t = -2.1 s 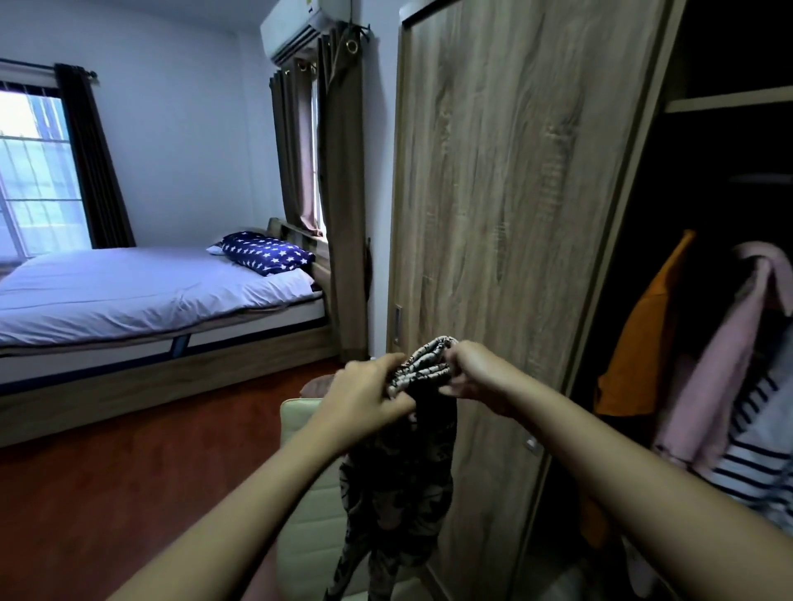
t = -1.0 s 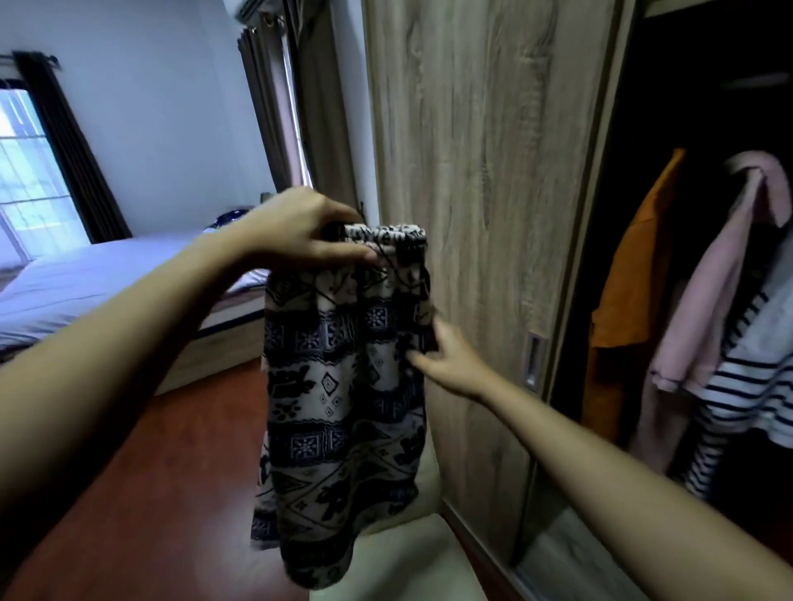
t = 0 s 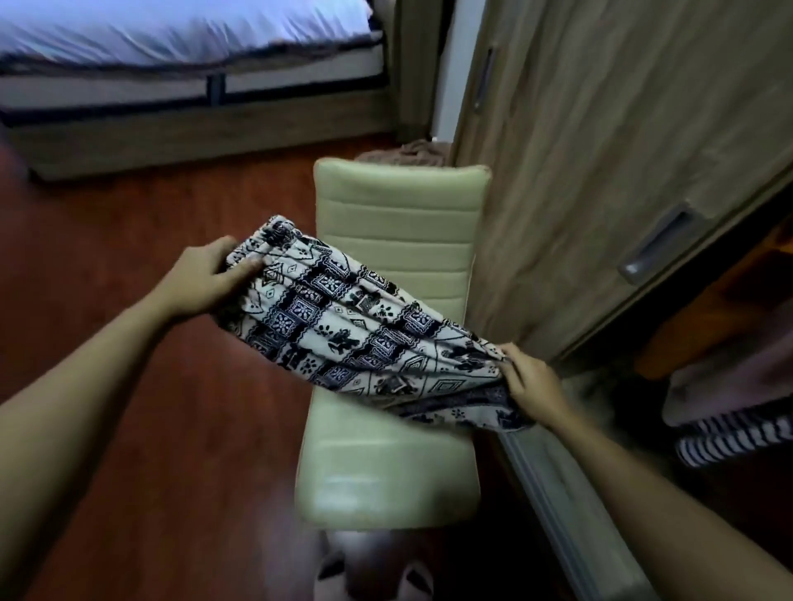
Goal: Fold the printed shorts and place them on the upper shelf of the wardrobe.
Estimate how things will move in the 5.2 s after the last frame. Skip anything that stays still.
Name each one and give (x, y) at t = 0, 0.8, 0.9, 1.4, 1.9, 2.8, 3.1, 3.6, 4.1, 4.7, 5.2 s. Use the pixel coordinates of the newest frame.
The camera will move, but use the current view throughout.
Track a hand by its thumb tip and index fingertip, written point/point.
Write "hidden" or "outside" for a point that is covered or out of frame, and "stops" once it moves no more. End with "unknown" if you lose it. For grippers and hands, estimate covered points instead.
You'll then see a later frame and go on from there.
black and white elephant-print shorts: (365, 335) (352, 439) (353, 438) (381, 434) (386, 429) (403, 417) (411, 436) (395, 425) stops
left hand: (264, 260)/(244, 272) (265, 407)/(253, 425) (266, 405)/(255, 422) (335, 407)/(316, 398) (393, 422)/(369, 407) (412, 422)/(409, 403) (438, 495)/(434, 468) (369, 450)/(372, 423) (347, 442)/(343, 448) (339, 410)/(329, 413) (338, 394)/(329, 396)
right hand: (497, 362)/(492, 355) (417, 385)/(414, 378) (417, 381)/(414, 371) (431, 420)/(435, 400) (427, 428)/(433, 403) (447, 385)/(431, 394) (441, 410)/(449, 397) (444, 439)/(449, 437) (439, 438)/(447, 432) (441, 417)/(454, 417) (448, 409)/(456, 412)

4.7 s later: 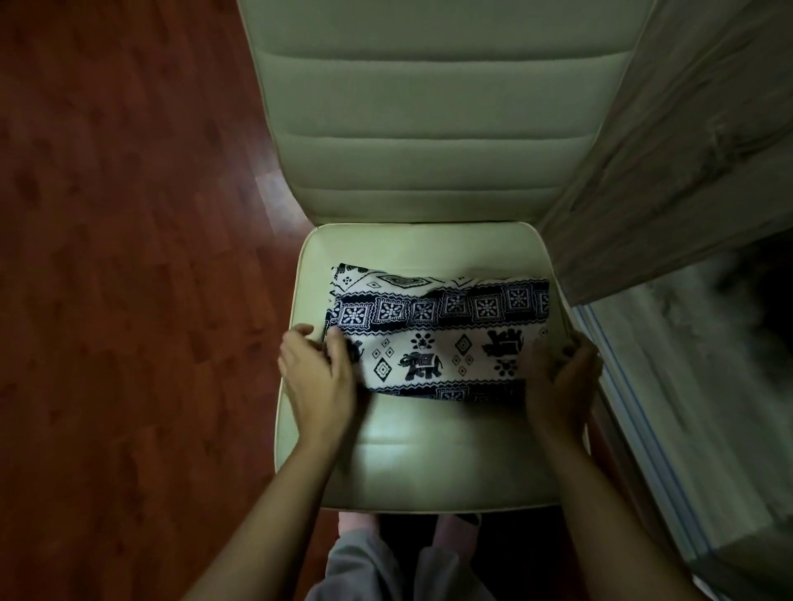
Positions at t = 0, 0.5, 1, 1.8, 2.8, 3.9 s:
black and white elephant-print shorts: (437, 337) (438, 336) (434, 337) (690, 202) hidden hidden
left hand: (335, 322)/(320, 324) (334, 290)/(321, 293) (383, 337)/(367, 302) (588, 110)/outside unknown
right hand: (535, 333)/(557, 330) (546, 315)/(555, 320) (477, 345)/(514, 318) outside unknown

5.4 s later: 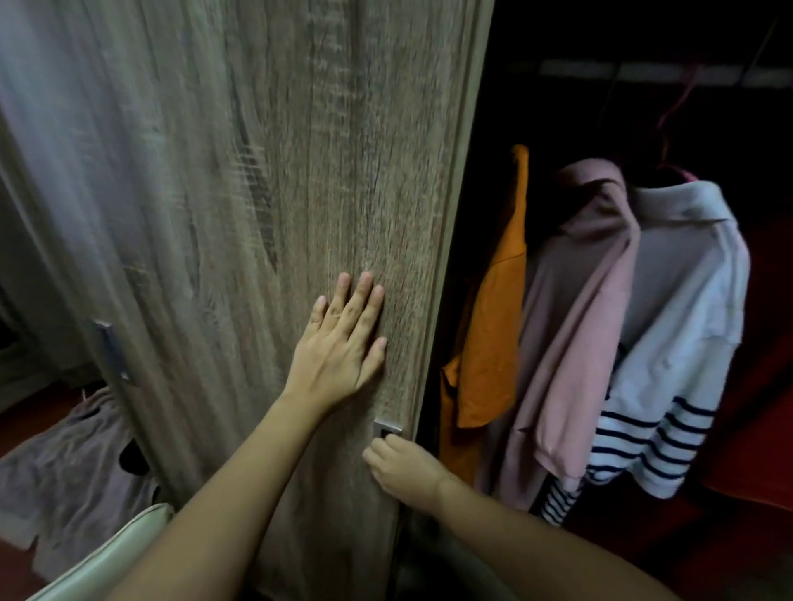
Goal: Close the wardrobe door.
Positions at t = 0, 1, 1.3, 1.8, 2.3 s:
wooden sliding wardrobe door: (279, 248) (503, 298) (617, 320) (757, 357) (761, 380)
left hand: (383, 336)/(375, 285) (700, 424)/(749, 376) outside outside outside
right hand: (391, 492)/(385, 474) outside/(653, 593) outside outside outside

